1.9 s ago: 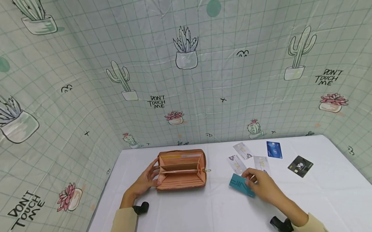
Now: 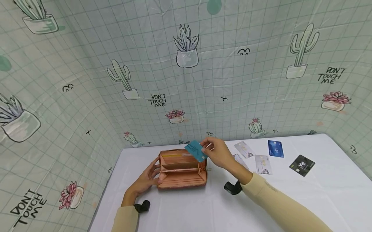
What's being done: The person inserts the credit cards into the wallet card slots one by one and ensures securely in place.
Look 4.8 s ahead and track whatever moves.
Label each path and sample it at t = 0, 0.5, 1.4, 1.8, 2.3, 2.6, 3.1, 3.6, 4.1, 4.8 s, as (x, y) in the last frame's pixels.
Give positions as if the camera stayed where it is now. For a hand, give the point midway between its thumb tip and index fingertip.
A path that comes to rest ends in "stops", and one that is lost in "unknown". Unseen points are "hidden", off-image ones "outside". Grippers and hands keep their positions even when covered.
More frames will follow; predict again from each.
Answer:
teal credit card: (196, 151) (184, 150) (173, 150) (173, 151) (174, 152) (173, 153) stops
right hand: (203, 147) (190, 146) (179, 147) (178, 148) (176, 148) (175, 148) (173, 150) stops

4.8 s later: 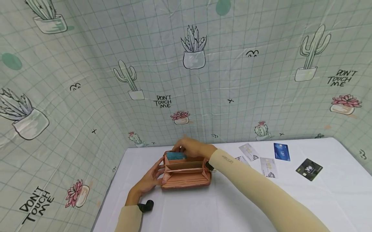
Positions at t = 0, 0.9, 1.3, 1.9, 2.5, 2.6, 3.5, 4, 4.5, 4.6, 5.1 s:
right hand: (180, 152) (178, 153) (177, 156) (177, 158) (195, 147) (201, 146) (241, 149) (245, 159) (243, 161) stops

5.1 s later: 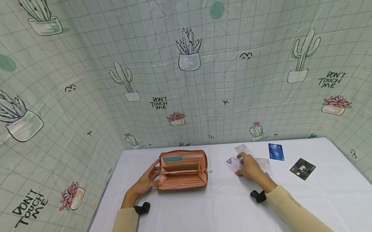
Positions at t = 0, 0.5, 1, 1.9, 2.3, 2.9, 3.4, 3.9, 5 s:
silver-white VIP card: (235, 166) (236, 167) (230, 154) (203, 145) (194, 146) (192, 149) (193, 151) (192, 152) (192, 155)
right hand: (237, 164) (239, 163) (235, 154) (210, 142) (200, 143) (197, 146) (198, 147) (196, 149) (193, 151)

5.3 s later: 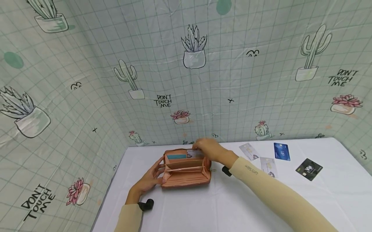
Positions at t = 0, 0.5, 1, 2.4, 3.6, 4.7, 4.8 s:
right hand: (197, 149) (197, 152) (197, 153) (199, 151) (251, 154) (267, 165) (267, 165)

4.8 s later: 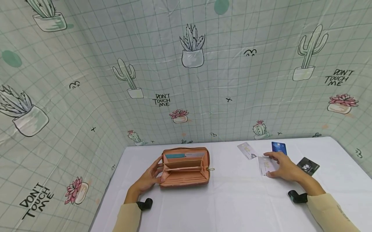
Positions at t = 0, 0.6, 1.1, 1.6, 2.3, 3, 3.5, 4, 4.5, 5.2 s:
peach zip wallet: (185, 168) (185, 167) (185, 167) (185, 167) (185, 167) (185, 167) (185, 167) (186, 168) (194, 163) (200, 164)
teal credit card: (175, 156) (175, 156) (175, 156) (175, 156) (175, 156) (175, 156) (175, 156) (175, 157) (181, 154) (187, 159)
silver-white VIP card: (194, 155) (194, 155) (194, 155) (194, 155) (194, 155) (194, 155) (194, 155) (194, 155) (199, 149) (202, 148)
silver-white VIP card: (267, 166) (267, 166) (263, 166) (259, 166) (256, 164) (260, 165) (270, 168) stops
left hand: (167, 165) (168, 165) (167, 165) (167, 165) (167, 165) (167, 166) (166, 167) (167, 167) (176, 165) (186, 170)
right hand: (265, 164) (264, 165) (264, 165) (259, 161) (257, 159) (262, 160) (272, 162) (271, 162) (247, 163) (228, 158)

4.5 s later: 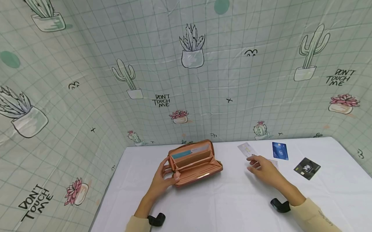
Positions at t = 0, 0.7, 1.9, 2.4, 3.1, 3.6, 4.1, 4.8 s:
peach zip wallet: (194, 164) (200, 164) (206, 171) (205, 173) (203, 164) (205, 165) stops
teal credit card: (181, 155) (187, 159) (193, 172) (193, 177) (196, 176) (204, 180) (205, 182) (211, 182)
silver-white VIP card: (199, 150) (202, 149) (199, 156) (195, 160) (187, 160) (190, 168) (188, 173) (192, 177)
left hand: (176, 165) (186, 171) (190, 165) (192, 164) (188, 166) (189, 167) (182, 164) (181, 167)
right hand: (247, 163) (229, 159) (225, 158) (221, 155) (225, 166) (226, 162) (223, 157) (225, 155)

